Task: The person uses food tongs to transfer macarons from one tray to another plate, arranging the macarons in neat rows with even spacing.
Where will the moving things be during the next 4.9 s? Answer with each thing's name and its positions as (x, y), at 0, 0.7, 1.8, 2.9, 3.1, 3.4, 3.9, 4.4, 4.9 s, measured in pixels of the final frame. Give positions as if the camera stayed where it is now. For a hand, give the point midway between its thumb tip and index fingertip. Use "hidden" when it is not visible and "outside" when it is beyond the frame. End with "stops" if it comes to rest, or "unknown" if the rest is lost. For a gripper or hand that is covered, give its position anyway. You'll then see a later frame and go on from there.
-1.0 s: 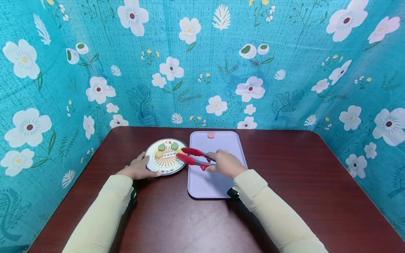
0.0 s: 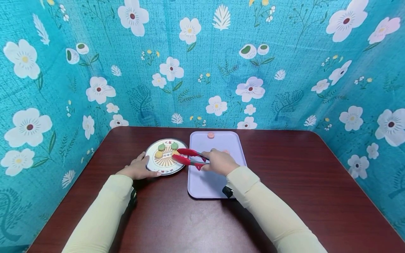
red-tipped metal tongs: (196, 159) (193, 158) (193, 156) (192, 157) (192, 157) (193, 156) (197, 155) (201, 155) (207, 156)
right hand: (204, 163) (202, 163) (201, 161) (201, 161) (202, 161) (203, 159) (207, 159) (211, 160) (218, 161)

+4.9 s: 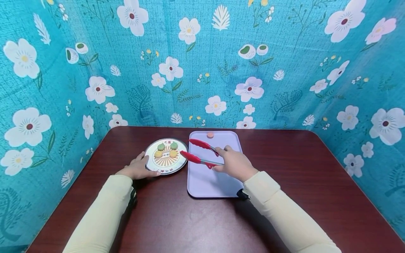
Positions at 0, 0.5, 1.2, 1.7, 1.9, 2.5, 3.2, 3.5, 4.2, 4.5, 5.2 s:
red-tipped metal tongs: (206, 155) (213, 158) (221, 161) (229, 161) (232, 162) (237, 163) (241, 163) (241, 163) (243, 164) stops
right hand: (217, 160) (223, 163) (233, 166) (241, 167) (243, 168) (248, 169) (252, 170) stops

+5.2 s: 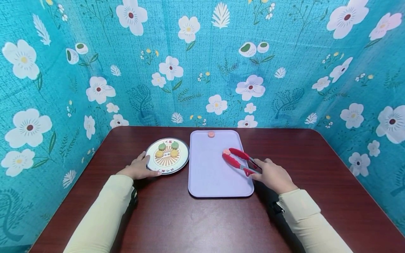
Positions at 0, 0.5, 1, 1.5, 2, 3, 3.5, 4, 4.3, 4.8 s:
red-tipped metal tongs: (246, 164) (245, 163) (246, 163) (246, 163) (246, 162) (242, 157) (236, 154) (229, 154) (225, 153) (220, 154)
pink macaron: (227, 151) (227, 151) (227, 151) (227, 151) (226, 150) (220, 144) (215, 140) (208, 141) (202, 140) (197, 141)
right hand: (256, 170) (256, 170) (256, 170) (256, 170) (256, 170) (251, 163) (246, 160) (239, 160) (235, 160) (228, 159)

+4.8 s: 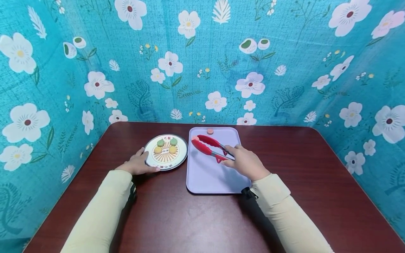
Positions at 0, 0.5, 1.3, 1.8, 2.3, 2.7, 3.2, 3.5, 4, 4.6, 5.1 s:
red-tipped metal tongs: (218, 151) (211, 152) (201, 154) (195, 156) (188, 158) (185, 159) (182, 161) (181, 162) (179, 163) stops
pink macaron: (196, 138) (189, 139) (178, 144) (172, 146) (166, 149) (163, 151) (160, 154) (159, 155) (158, 157) stops
right hand: (227, 157) (220, 157) (209, 159) (203, 160) (197, 162) (194, 164) (191, 165) (189, 166) (187, 167) stops

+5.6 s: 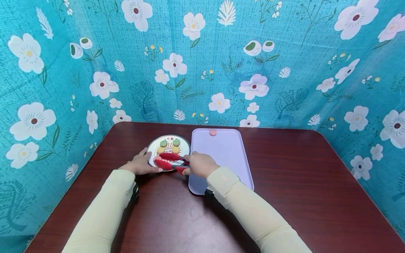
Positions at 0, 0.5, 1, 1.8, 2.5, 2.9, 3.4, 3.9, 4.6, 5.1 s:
red-tipped metal tongs: (178, 164) (180, 163) (184, 160) (192, 156) (201, 154) (207, 152) (214, 150) (222, 146) (227, 144) (229, 142)
right hand: (187, 167) (188, 168) (193, 163) (203, 159) (212, 158) (217, 157) (225, 154) (232, 151) (238, 147) (239, 146)

